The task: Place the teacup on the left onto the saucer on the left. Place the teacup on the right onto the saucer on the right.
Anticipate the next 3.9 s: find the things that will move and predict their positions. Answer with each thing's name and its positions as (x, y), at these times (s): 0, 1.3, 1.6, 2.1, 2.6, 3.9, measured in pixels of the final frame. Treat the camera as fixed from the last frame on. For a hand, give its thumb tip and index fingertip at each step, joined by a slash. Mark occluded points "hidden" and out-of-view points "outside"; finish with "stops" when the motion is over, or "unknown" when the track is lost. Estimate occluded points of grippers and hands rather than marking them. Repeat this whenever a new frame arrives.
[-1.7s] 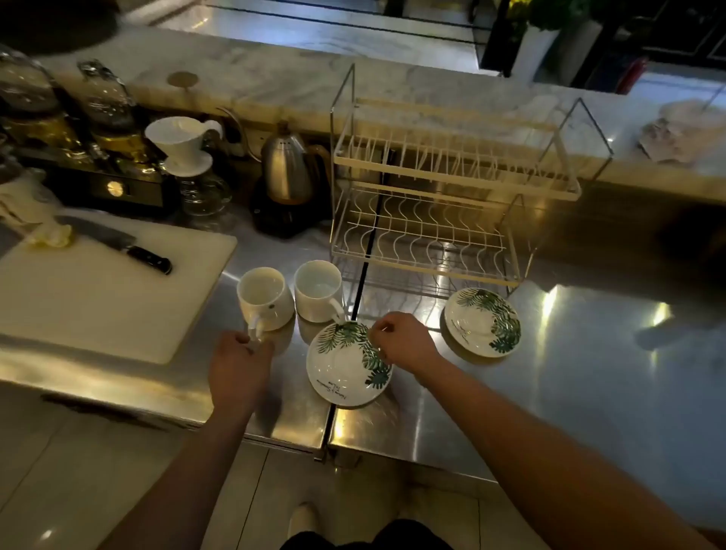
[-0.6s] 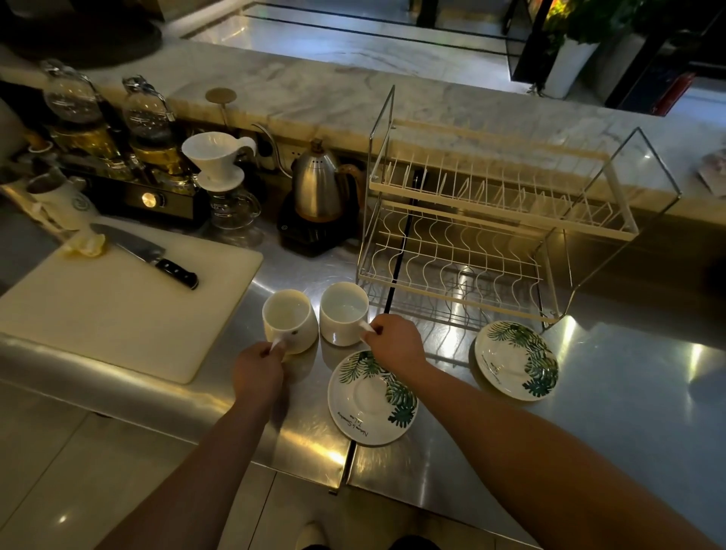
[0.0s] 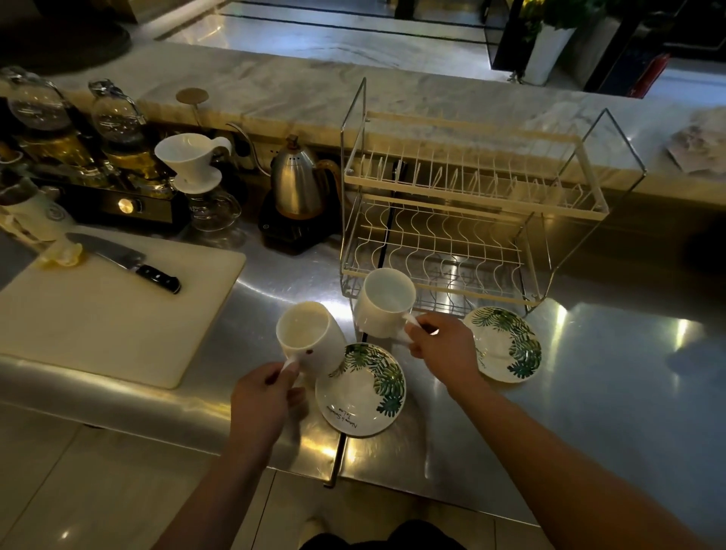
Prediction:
white teacup: (310, 339) (360, 372) (358, 369) (358, 369) (358, 369) (364, 367)
white teacup: (385, 303) (520, 329) stops
left hand: (295, 365)/(306, 375) (347, 420)/(340, 412) (324, 413)/(317, 397) (321, 410)/(321, 398) (325, 407)/(327, 398) (323, 384)/(331, 384)
right hand: (411, 324)/(410, 336) (539, 354)/(533, 364) (537, 356)/(532, 368) (530, 358)/(529, 368) (486, 369)/(490, 366) (409, 378)/(403, 387)

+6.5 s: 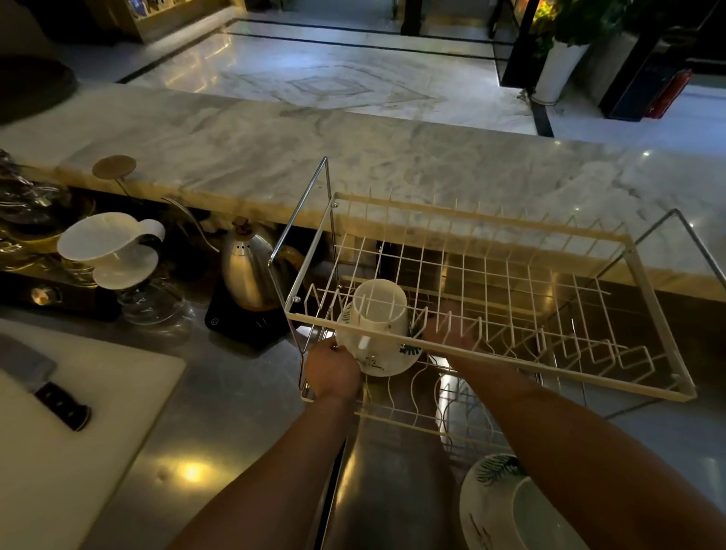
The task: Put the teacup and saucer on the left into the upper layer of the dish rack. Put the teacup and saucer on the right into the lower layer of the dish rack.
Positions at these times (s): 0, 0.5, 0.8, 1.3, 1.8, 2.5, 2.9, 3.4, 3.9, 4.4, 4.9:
white teacup: (542, 522) (542, 522) (542, 522) (542, 522) (542, 522) (529, 513) (514, 501) (507, 517) (498, 478) (479, 405) (477, 378)
white saucer with green leaf pattern: (507, 510) (507, 510) (507, 510) (507, 510) (507, 510) (514, 526) (503, 520) (494, 535) (484, 503) (468, 427) (470, 396)
left hand: (342, 349)/(352, 347) (346, 343)/(352, 333) (356, 344)/(356, 338) (396, 439)/(406, 421) (466, 493)/(466, 493) (467, 514)/(466, 508) (447, 505)/(455, 506) (435, 517)/(447, 519) (426, 486)/(435, 481) (420, 414)/(426, 409) (429, 384)/(426, 376)

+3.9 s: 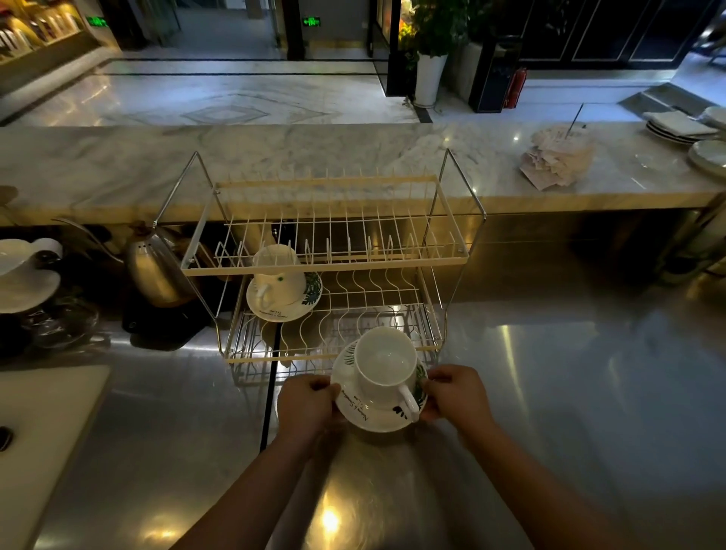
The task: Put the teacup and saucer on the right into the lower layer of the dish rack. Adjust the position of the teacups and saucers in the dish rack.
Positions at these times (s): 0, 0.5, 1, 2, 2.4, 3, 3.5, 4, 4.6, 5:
white teacup: (385, 365) (367, 322) (368, 308) (375, 286) (381, 276) stops
white saucer with green leaf pattern: (379, 387) (363, 342) (366, 324) (372, 301) (378, 291) stops
left hand: (334, 388)/(340, 381) (324, 342)/(328, 337) (332, 323)/(331, 320) (347, 315)/(341, 304) (355, 306)/(354, 295) (297, 339)/(299, 335) (268, 315)/(278, 327) (273, 316)/(277, 318) (278, 325)/(277, 321) (282, 324)/(278, 323)
right hand: (426, 383)/(419, 380) (405, 341)/(401, 336) (405, 322)/(403, 320) (401, 314)/(404, 303) (408, 310)/(413, 296) (403, 320)/(405, 311) (402, 313)/(403, 313) (402, 314)/(398, 312) (406, 317)/(400, 314) (397, 316)/(401, 312)

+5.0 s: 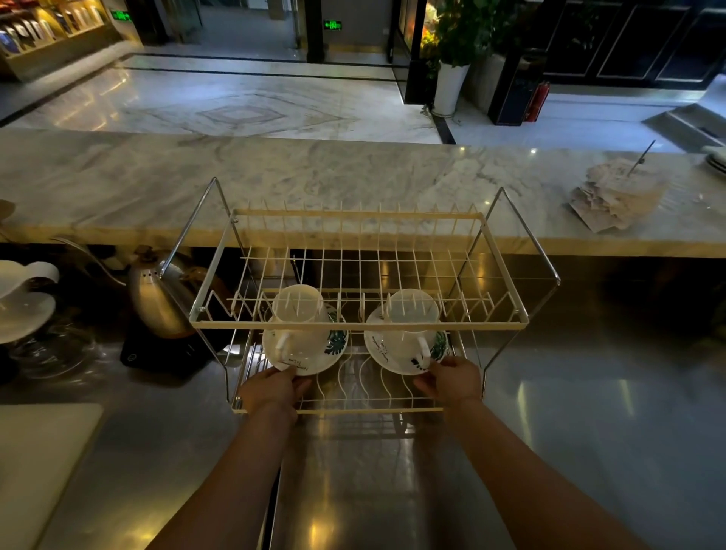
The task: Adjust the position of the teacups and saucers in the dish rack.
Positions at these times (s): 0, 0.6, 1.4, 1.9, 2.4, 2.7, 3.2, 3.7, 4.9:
white teacup: (301, 319) (300, 321) (306, 321) (308, 321) (305, 320) (306, 320) (309, 322) (312, 321) (316, 322)
left hand: (298, 369)/(293, 365) (297, 373)/(293, 368) (305, 373)/(299, 367) (296, 376)/(290, 373) (293, 346)/(289, 344) (291, 347)/(290, 346) (300, 351)/(299, 350) (313, 338)/(313, 353) (317, 345)/(316, 359)
right hand: (427, 366)/(431, 361) (426, 372)/(428, 363) (420, 373)/(421, 365) (439, 373)/(430, 373) (407, 353)/(407, 357) (404, 351)/(404, 357) (393, 360)/(400, 363) (398, 356)/(401, 364) (394, 358)/(394, 361)

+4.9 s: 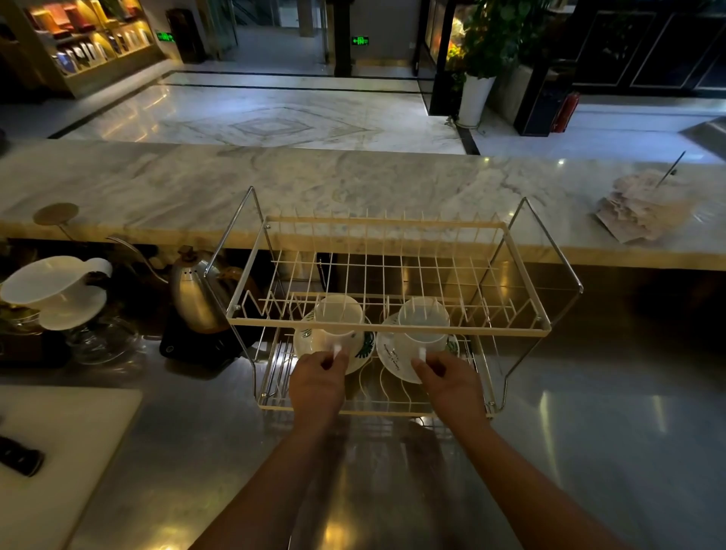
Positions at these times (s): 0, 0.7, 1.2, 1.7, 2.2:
right hand: (414, 360)/(414, 363) (434, 406)/(433, 401) stops

